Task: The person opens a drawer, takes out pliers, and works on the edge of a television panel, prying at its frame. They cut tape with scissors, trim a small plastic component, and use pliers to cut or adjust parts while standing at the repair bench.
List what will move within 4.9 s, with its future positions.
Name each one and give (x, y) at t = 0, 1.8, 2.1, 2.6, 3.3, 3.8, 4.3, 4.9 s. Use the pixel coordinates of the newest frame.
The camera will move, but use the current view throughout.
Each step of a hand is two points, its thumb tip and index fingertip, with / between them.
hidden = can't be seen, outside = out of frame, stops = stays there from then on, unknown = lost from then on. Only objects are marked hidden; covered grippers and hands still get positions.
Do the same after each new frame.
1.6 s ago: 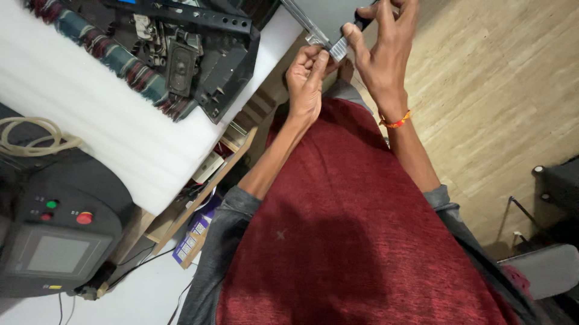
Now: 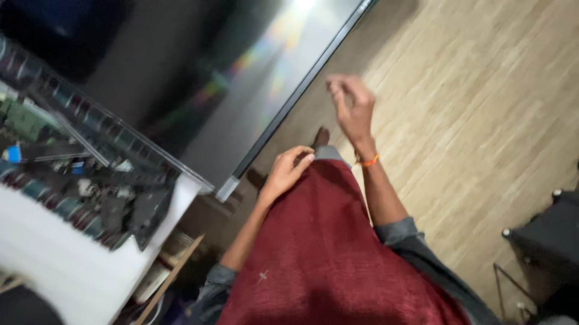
scissors with black and blue handles: hidden hidden hidden (306, 137) (272, 207) (264, 210) stops
left hand: (311, 156)/(312, 150) (399, 24)/(392, 25) (363, 91)/(361, 87) (266, 176)/(272, 169) (230, 195)/(239, 187) (226, 196)/(239, 186) (228, 196)/(243, 189) (227, 202)/(242, 195)
right hand: (336, 85)/(332, 81) outside (359, 32)/(344, 27) (307, 146)/(298, 143) (260, 198)/(255, 206) (256, 196)/(260, 212) stops

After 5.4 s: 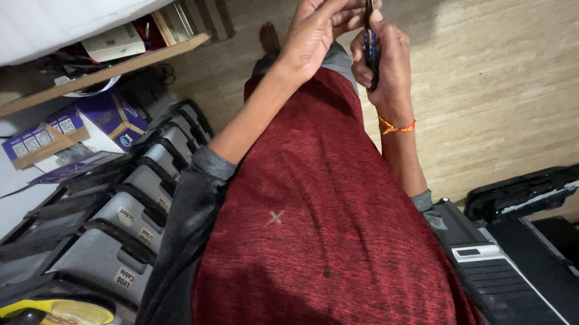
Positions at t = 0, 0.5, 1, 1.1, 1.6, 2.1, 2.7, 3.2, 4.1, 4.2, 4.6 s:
scissors with black and blue handles: (370, 42) (368, 46) (370, 46) (369, 46) (362, 46) (361, 48) (357, 46) (359, 45) stops
left hand: outside outside/(354, 2) outside/(356, 4) outside/(357, 6) (342, 4)/(344, 7) (345, 1)/(344, 5) (342, 1)/(341, 13) (341, 4)/(341, 10) outside/(343, 6) stops
right hand: (382, 13)/(364, 42) (376, 15)/(360, 38) (376, 18)/(362, 36) (375, 18)/(362, 37) (376, 20)/(352, 27) (373, 23)/(345, 35) (366, 16)/(343, 30) (364, 15)/(348, 36) (368, 16)/(346, 37) stops

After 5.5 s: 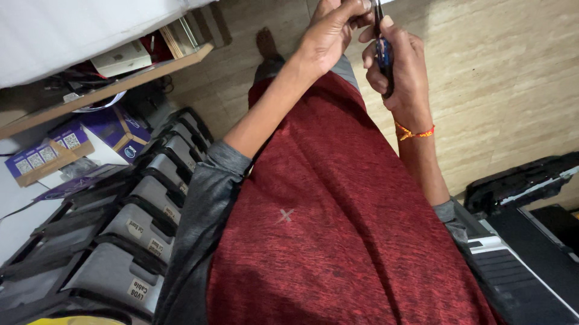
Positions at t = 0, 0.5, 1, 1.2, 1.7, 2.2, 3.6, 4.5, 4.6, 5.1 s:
scissors with black and blue handles: (383, 47) (382, 49) (385, 80) (402, 63) (374, 33) (363, 32) (355, 29) (359, 25) (358, 20) (358, 20)
left hand: (365, 4)/(362, 7) (364, 5)/(359, 5) (366, 7)/outside (359, 4)/outside (329, 10)/outside (329, 13)/outside outside outside outside outside
right hand: (391, 18)/(369, 40) (389, 18)/(372, 41) (393, 54)/(374, 66) (406, 43)/(397, 51) (373, 5)/(366, 5) (357, 4)/(352, 8) (345, 8)/(346, 10) (347, 1)/outside outside outside/(350, 2)

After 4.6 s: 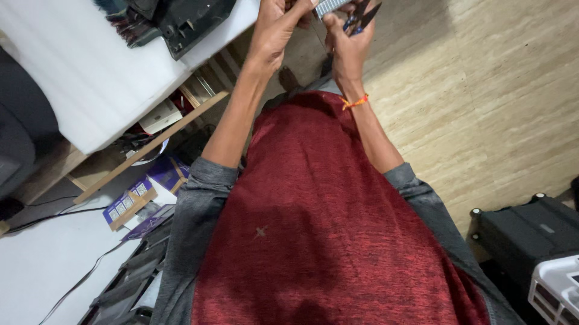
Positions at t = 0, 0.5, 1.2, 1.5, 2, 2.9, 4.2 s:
scissors with black and blue handles: (355, 27) (354, 27) (355, 4) (368, 3) (390, 12) (371, 38) (373, 48)
left hand: outside/(310, 4) (307, 2)/(309, 7) outside outside (307, 8)/(312, 3) (324, 17)/outside (329, 17)/(320, 2)
right hand: (334, 15)/(349, 5) (347, 6)/(343, 14) outside/(342, 4) outside/(346, 13) outside/(366, 10) (355, 21)/(354, 26) (358, 31)/(357, 36)

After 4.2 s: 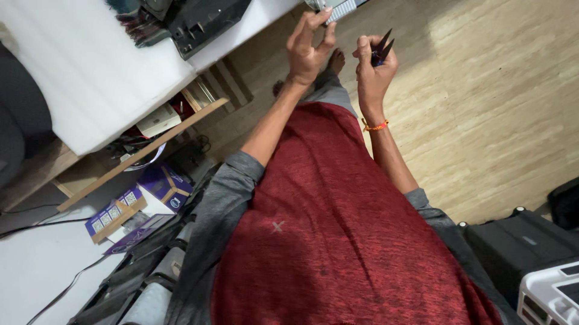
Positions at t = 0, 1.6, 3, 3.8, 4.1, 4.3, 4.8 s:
scissors with black and blue handles: (378, 56) hidden (468, 114) (575, 14) outside outside outside
left hand: (337, 25)/(329, 10) (369, 73)/(373, 69) (485, 90)/(476, 92) outside outside outside outside

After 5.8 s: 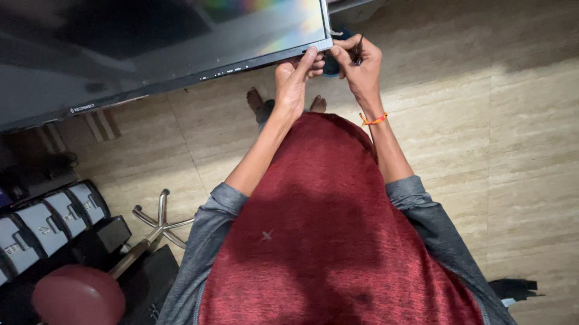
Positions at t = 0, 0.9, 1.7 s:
scissors with black and blue handles: (356, 54) (362, 62) (369, 76)
left hand: (311, 53)/(317, 50) (282, 58)/(296, 59) (303, 86)/(315, 88)
right hand: (333, 48)/(335, 47) (359, 47)/(349, 50) (360, 69)/(362, 63)

